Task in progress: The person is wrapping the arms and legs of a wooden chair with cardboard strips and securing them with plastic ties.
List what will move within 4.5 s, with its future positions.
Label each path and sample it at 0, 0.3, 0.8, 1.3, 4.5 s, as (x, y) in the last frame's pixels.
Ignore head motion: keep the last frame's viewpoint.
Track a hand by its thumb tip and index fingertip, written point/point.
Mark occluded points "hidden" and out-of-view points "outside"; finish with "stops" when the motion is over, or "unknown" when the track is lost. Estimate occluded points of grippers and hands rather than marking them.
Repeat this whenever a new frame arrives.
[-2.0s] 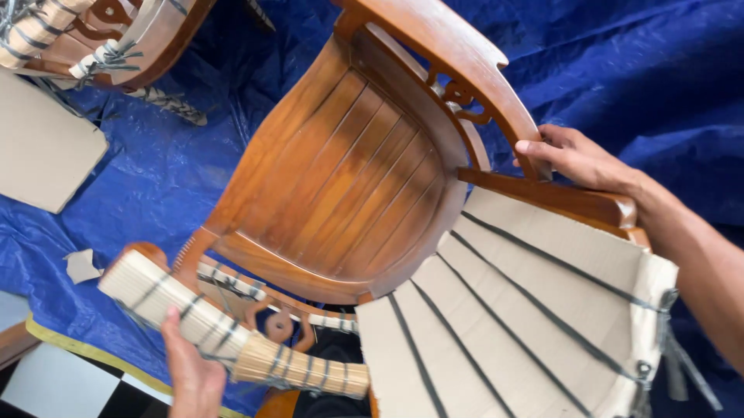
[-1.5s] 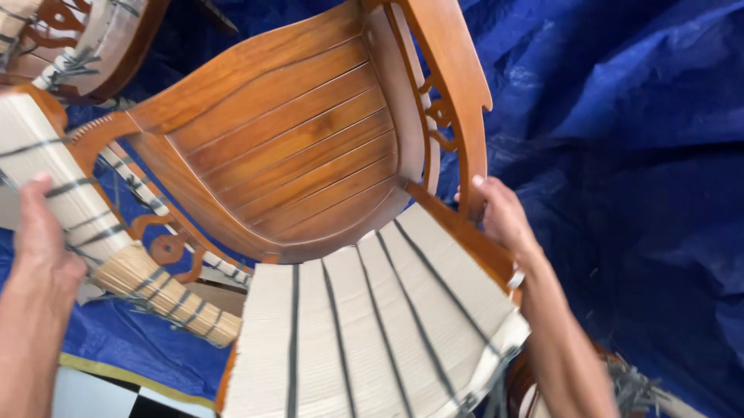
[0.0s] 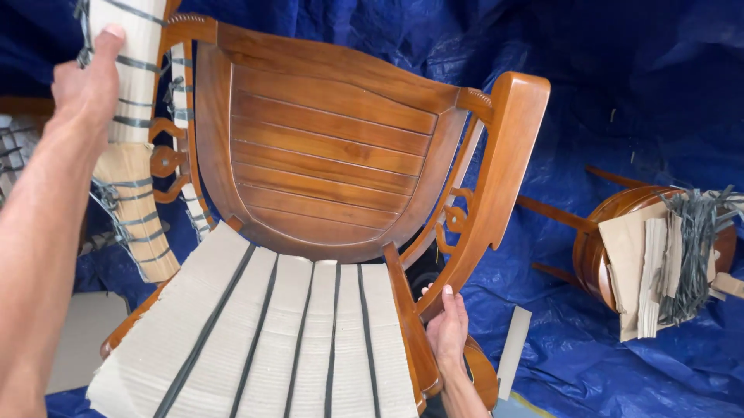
wooden armchair partly wrapped in cardboard: (320, 203) (316, 198) (317, 223) (326, 211) (313, 218)
left hand: (111, 31)/(99, 62) (98, 58)/(84, 79) (93, 99)/(81, 126) (118, 87)/(109, 111) unknown
right hand: (448, 288)/(441, 281) (446, 283)/(438, 277) (444, 320)/(435, 311) (449, 297)/(441, 290) outside

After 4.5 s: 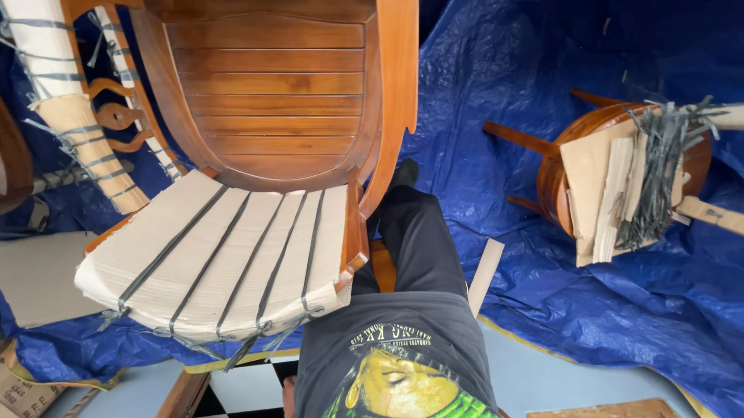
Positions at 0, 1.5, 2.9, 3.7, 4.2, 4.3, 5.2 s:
wide curled white cardboard strip: hidden hidden hidden (723, 247) (723, 247) (723, 247) outside
right hand: (447, 372)/(456, 361) (517, 347)/(523, 346) (535, 359)/(541, 364) (669, 240)/(703, 234) (680, 251)/(700, 251) (654, 247)/(678, 245) (734, 269)/(731, 266)

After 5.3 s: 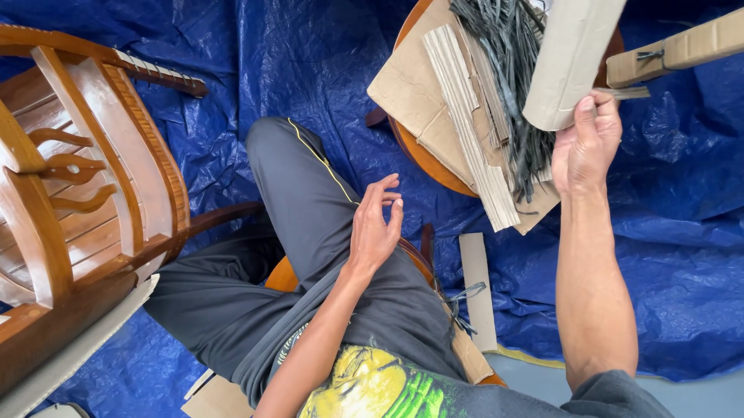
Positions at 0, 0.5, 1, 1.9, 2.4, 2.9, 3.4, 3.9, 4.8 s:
wooden armchair partly wrapped in cardboard: (70, 209) (70, 209) (70, 209) (70, 209) (86, 210) (46, 223) (60, 243) (55, 235) (25, 235)
wide curled white cardboard strip: (572, 52) (554, 13) (204, 176) outside outside outside (33, 70) (120, 89) (148, 69)
left hand: (396, 201)/(394, 175) (390, 200)/(383, 171) (199, 217)/(177, 189) outside outside outside outside outside outside
right hand: (584, 99)/(583, 94) (571, 100)/(572, 101) (280, 209)/(279, 207) (57, 90)/(69, 84) outside outside outside outside (37, 4)/outside

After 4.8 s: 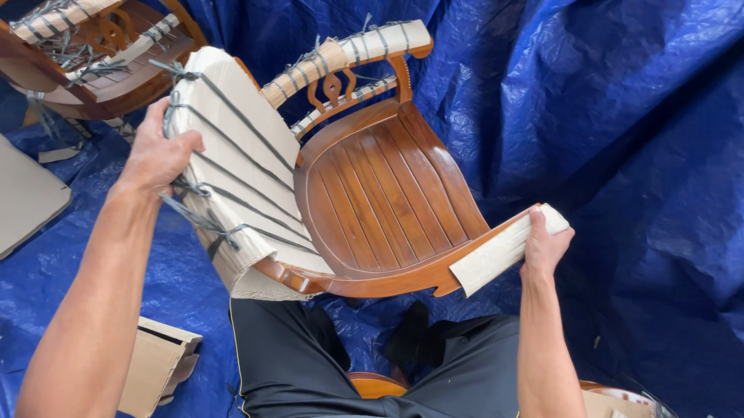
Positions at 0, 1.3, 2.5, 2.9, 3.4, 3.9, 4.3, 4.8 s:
wooden armchair partly wrapped in cardboard: (355, 203) (360, 204) (355, 200) (361, 203) (361, 203) (357, 191) (365, 191) (369, 194)
wide curled white cardboard strip: (507, 251) (524, 247) (483, 249) (477, 246) (470, 248) (477, 242) (476, 239) (470, 246)
left hand: (201, 142)/(180, 95) (358, 264)/(288, 260) (286, 230)/(213, 217) (454, 289)/(454, 250) (467, 276)/(453, 226) (473, 269)/(460, 229) (471, 267)/(457, 228) (467, 274)/(456, 235)
right hand: (535, 207)/(548, 210) (551, 207)/(561, 210) (529, 224)/(535, 234) (523, 228)/(549, 230) (500, 222)/(497, 215) (496, 211)/(499, 214) (510, 197)/(512, 203) (509, 207)/(514, 215)

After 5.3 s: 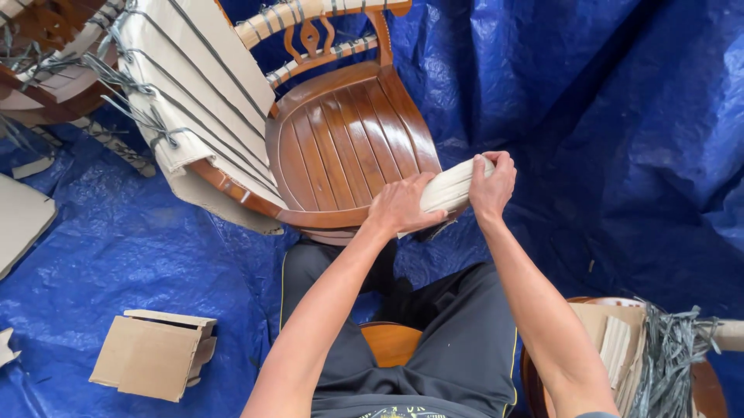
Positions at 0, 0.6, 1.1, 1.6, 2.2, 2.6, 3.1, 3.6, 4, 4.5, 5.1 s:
left hand: (443, 213)/(433, 177) (442, 209)/(434, 183) (443, 214)/(436, 178) (438, 215)/(432, 176) (441, 220)/(432, 175) (438, 219)/(432, 175) (438, 215)/(429, 177) (440, 218)/(427, 185) (439, 216)/(428, 185) (444, 218)/(423, 192) (444, 223)/(422, 188)
right hand: (477, 155)/(486, 156) (482, 150)/(491, 156) (451, 178)/(451, 172) (448, 185)/(450, 170) (477, 176)/(468, 182) (440, 185)/(439, 176) (437, 186)/(441, 181) (436, 187)/(440, 185) (436, 187)/(440, 184) (436, 188)/(443, 185) (461, 177)/(466, 177)

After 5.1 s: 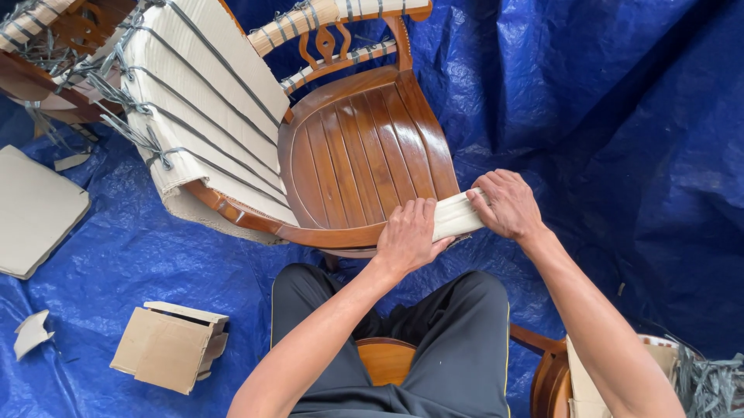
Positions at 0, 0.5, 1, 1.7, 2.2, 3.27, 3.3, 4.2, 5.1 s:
right hand: (471, 193)/(477, 192) (448, 204)/(458, 196) (440, 208)/(453, 203) (437, 209)/(448, 203) stops

